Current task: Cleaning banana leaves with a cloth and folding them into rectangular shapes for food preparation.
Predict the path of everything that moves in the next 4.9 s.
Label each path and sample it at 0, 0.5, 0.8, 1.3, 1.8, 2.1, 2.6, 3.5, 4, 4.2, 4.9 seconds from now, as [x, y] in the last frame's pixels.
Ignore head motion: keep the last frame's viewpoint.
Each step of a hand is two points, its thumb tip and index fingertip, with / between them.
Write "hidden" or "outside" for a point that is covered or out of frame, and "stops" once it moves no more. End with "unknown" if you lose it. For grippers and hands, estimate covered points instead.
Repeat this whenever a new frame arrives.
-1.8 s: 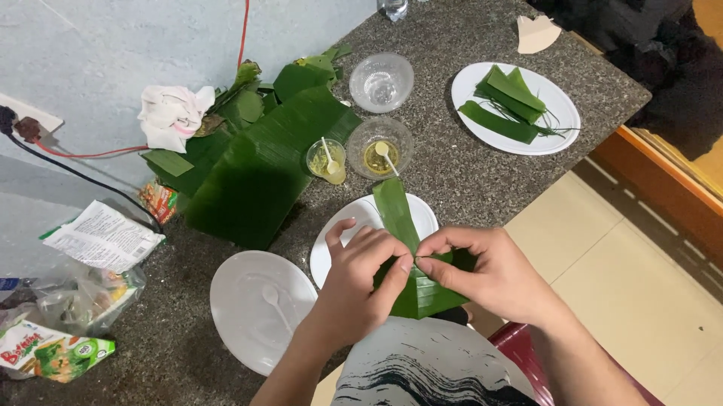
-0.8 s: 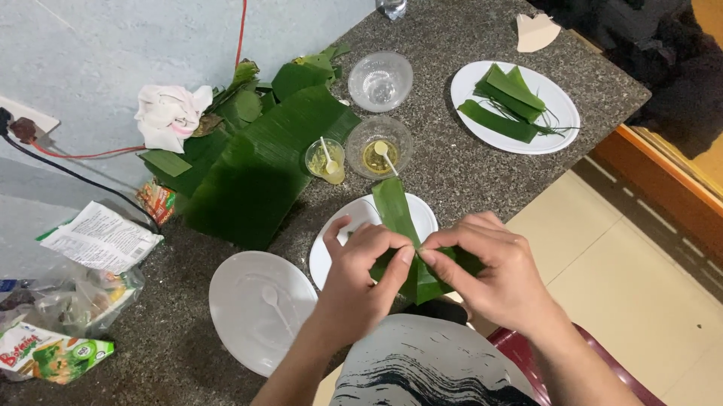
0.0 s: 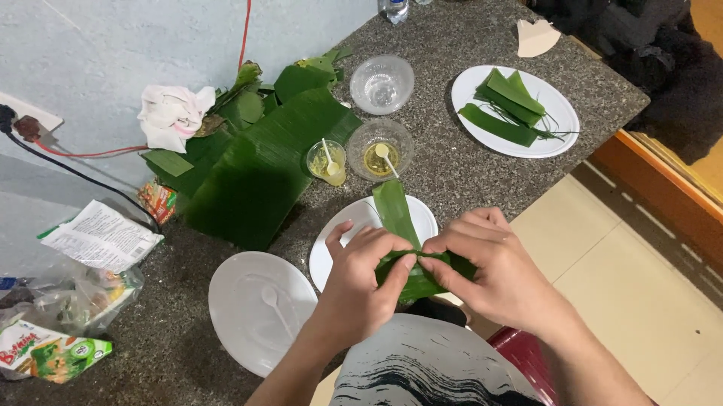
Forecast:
small folded banana leaf piece: [441, 272] [442, 264] [444, 263] [448, 268] [448, 259] [444, 262] [453, 266] [450, 266] [452, 266] [455, 265] [435, 265]
left hand: [410, 258]/[411, 265] [409, 266]/[402, 268] [411, 264]/[407, 261] [413, 259]/[411, 263] [409, 268]/[403, 275] [410, 268]/[403, 282] [417, 275]/[407, 282] [412, 276]/[382, 283] [413, 269]/[376, 272] [418, 263]/[373, 266] [413, 270]/[392, 280]
right hand: [422, 266]/[423, 256] [421, 269]/[421, 253] [421, 268]/[420, 267] [423, 265]/[424, 263] [420, 273]/[424, 260] [421, 274]/[423, 273] [426, 278]/[430, 283] [428, 280]/[433, 287] [423, 277]/[441, 289] [425, 272]/[434, 275] [421, 276]/[426, 278]

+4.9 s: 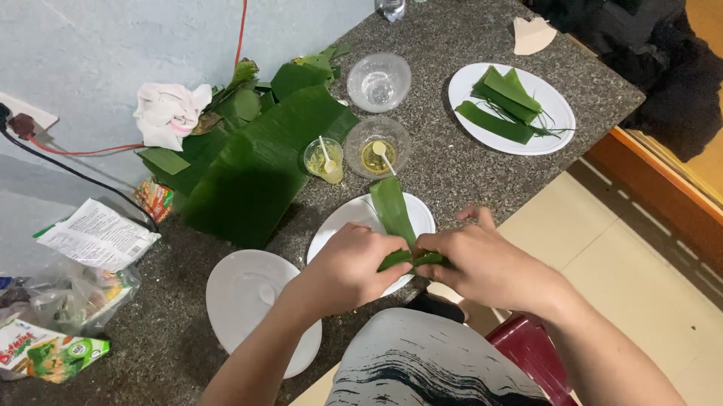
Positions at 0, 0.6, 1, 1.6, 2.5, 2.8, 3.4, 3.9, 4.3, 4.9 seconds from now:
small folded banana leaf piece: [394, 261] [393, 247] [388, 256] [394, 270] [354, 274] [329, 270] [354, 239] [347, 239] [352, 232] [352, 232]
small folded banana leaf piece: [432, 259] [443, 259] [442, 257] [438, 247] [401, 251] [360, 243] [334, 241] stops
left hand: [411, 265]/[390, 275] [413, 251]/[404, 263] [412, 263]/[406, 265] [425, 273]/[422, 253] [351, 262]/[357, 253] [320, 256]/[316, 258] [339, 264]/[339, 242] [331, 255]/[333, 245] [323, 258]/[320, 245] [374, 266]/[370, 251]
right hand: [418, 272]/[424, 274] [420, 266]/[418, 265] [419, 267]/[419, 260] [416, 225]/[413, 219] [414, 258]/[398, 251] [380, 251]/[357, 247] [361, 243]/[363, 243] [354, 243]/[359, 239] [365, 240]/[365, 224] [405, 241]/[415, 215]

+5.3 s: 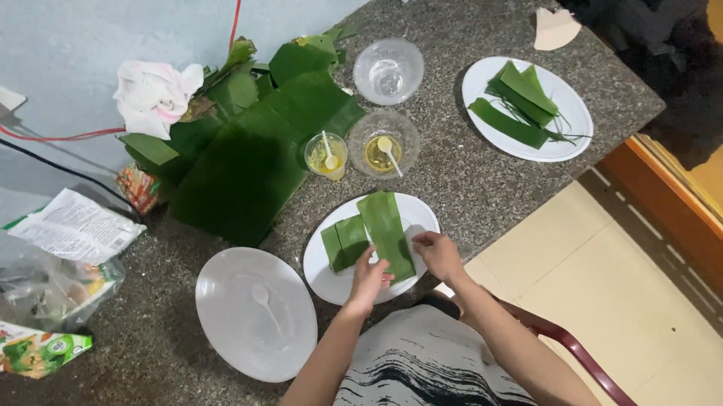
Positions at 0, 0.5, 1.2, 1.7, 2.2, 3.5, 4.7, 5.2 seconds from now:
wide banana leaf strip: [386, 236] [404, 236] [413, 233] [421, 287] [418, 273] [420, 287] [424, 291] [426, 286]
left hand: [386, 263]/[374, 248] [396, 269]/[391, 255] [406, 246]/[407, 238] [397, 251]/[417, 246] [405, 261]/[403, 258] [402, 254]/[410, 252] [427, 251]/[426, 272] [410, 247]/[424, 255]
right hand: [416, 245]/[415, 238] [417, 251]/[418, 245] [429, 239]/[426, 232] [459, 258]/[439, 252] [450, 252]/[431, 234] [426, 266]/[423, 256] [436, 259]/[431, 257] [448, 251]/[443, 262]

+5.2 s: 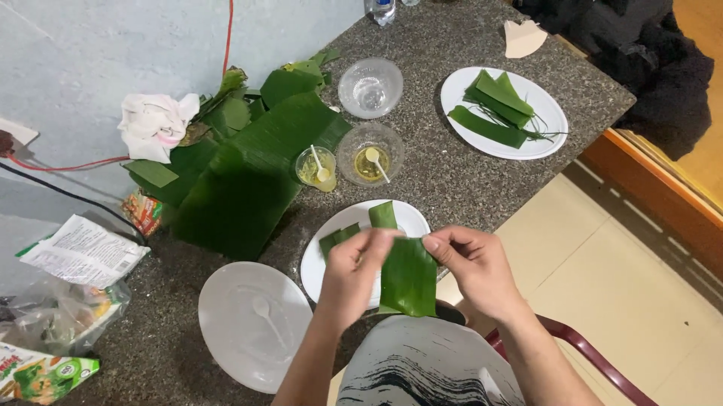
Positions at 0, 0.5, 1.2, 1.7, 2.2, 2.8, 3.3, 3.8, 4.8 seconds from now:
wide banana leaf strip: [409, 276] [403, 287] [407, 230] [408, 248] [415, 268] [431, 289] [414, 277] [423, 283] [414, 284]
left hand: [387, 236]/[401, 244] [386, 265]/[399, 244] [410, 262]/[402, 216] [404, 248]/[401, 241] [410, 258]/[405, 260] [420, 256]/[419, 253] [406, 253]/[395, 267] [408, 265]/[406, 272] [389, 251]/[398, 265]
right hand: [423, 239]/[419, 250] [427, 240]/[407, 257] [414, 254]/[449, 193] [414, 252]/[410, 240] [427, 248]/[427, 248] [430, 253]/[429, 257] [428, 252]/[428, 253] [435, 238]/[432, 241] [433, 246]/[430, 250]

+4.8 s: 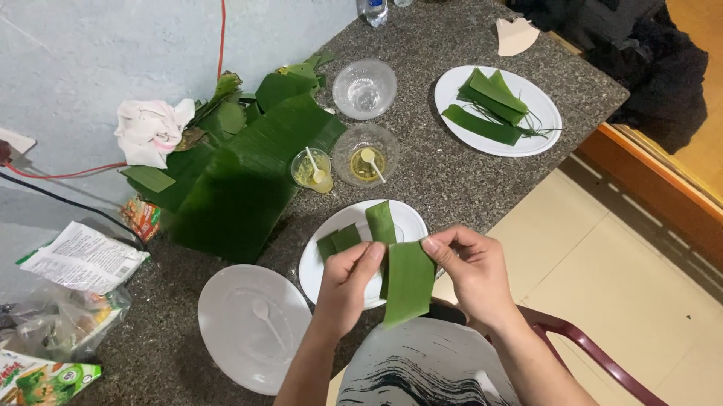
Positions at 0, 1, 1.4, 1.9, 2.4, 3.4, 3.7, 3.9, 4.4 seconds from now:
wide banana leaf strip: [408, 282] [407, 283] [410, 283] [410, 284] [405, 268] [407, 268] [403, 261] [412, 266] [414, 269]
left hand: [382, 249]/[391, 263] [386, 263]/[388, 265] [393, 259]/[395, 266] [390, 258]/[391, 279] [401, 268]/[396, 260] [405, 255]/[408, 259] [407, 262]/[405, 253] [403, 268]/[402, 262] [407, 263]/[411, 262]
right hand: [426, 244]/[423, 248] [403, 270]/[401, 277] [401, 266]/[400, 267] [402, 276]/[406, 276] [408, 270]/[409, 254] [416, 268]/[420, 272] [421, 266]/[426, 269] [419, 270]/[424, 265] [418, 276]/[424, 279]

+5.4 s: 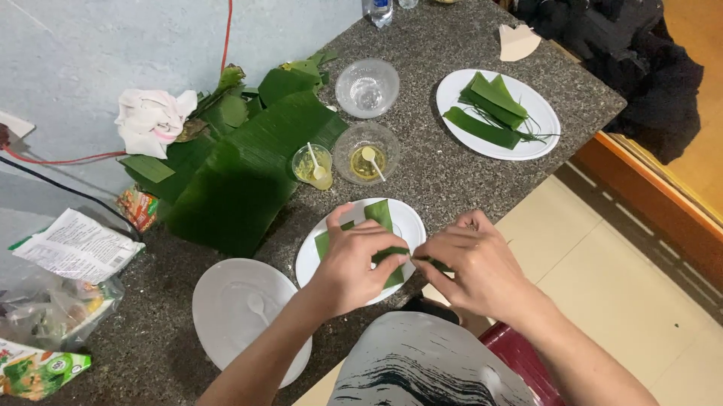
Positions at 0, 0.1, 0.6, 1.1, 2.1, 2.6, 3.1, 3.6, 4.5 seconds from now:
wide banana leaf strip: [407, 259] [404, 258] [428, 266] [415, 263] [400, 289] [348, 252] stops
narrow banana leaf strip: [378, 217] [378, 217] [378, 217] [378, 217] [378, 217] [378, 217] [370, 232] [389, 213] [384, 203]
left hand: [403, 257]/[409, 253] [405, 263]/[406, 249] [400, 266]/[404, 262] [403, 260]/[406, 264] [376, 289]/[383, 289] [327, 239]/[315, 233] [368, 256]/[362, 244] [392, 229]/[395, 222] [347, 215]/[340, 203]
right hand: [417, 267]/[423, 266] [418, 265]/[420, 259] [423, 275]/[432, 271] [425, 272]/[425, 268] [387, 283]/[382, 283] [351, 232]/[349, 218] [386, 242]/[398, 228] [395, 231]/[395, 215] [426, 229]/[406, 260]

